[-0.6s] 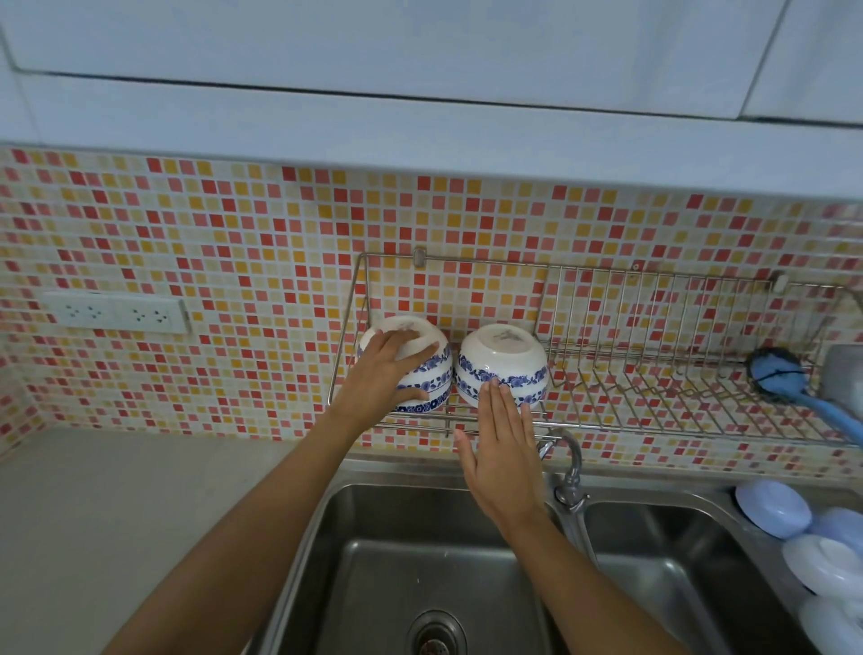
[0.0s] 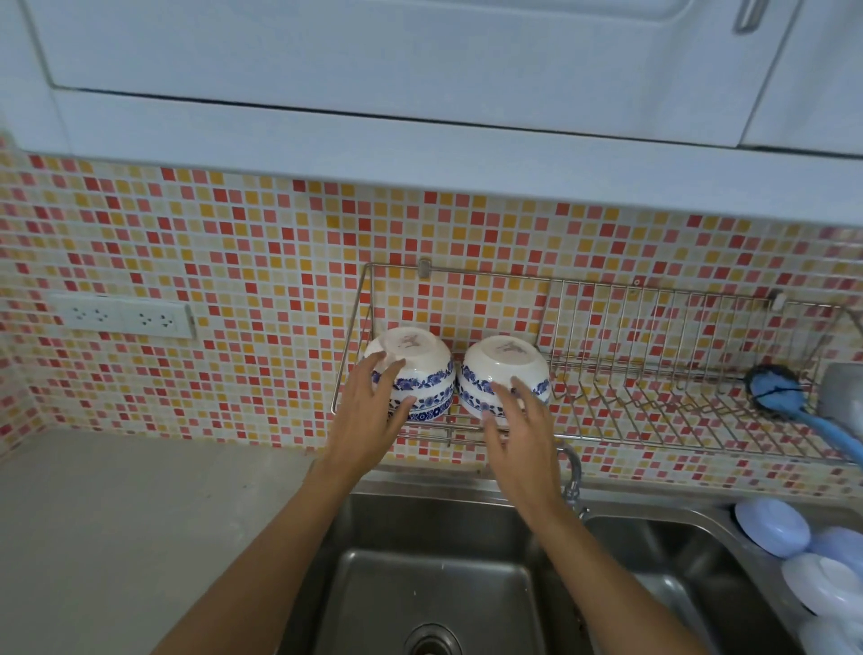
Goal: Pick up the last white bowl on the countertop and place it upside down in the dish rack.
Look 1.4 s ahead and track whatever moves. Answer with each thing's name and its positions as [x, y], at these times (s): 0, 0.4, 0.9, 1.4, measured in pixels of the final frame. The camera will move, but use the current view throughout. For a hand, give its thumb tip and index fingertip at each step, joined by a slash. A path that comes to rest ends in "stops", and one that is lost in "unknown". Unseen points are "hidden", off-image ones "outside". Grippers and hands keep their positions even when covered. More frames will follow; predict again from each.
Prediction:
right hand: [487, 412]/[497, 385] [498, 396]/[515, 361] [515, 403]/[521, 378] [530, 430]/[524, 374]

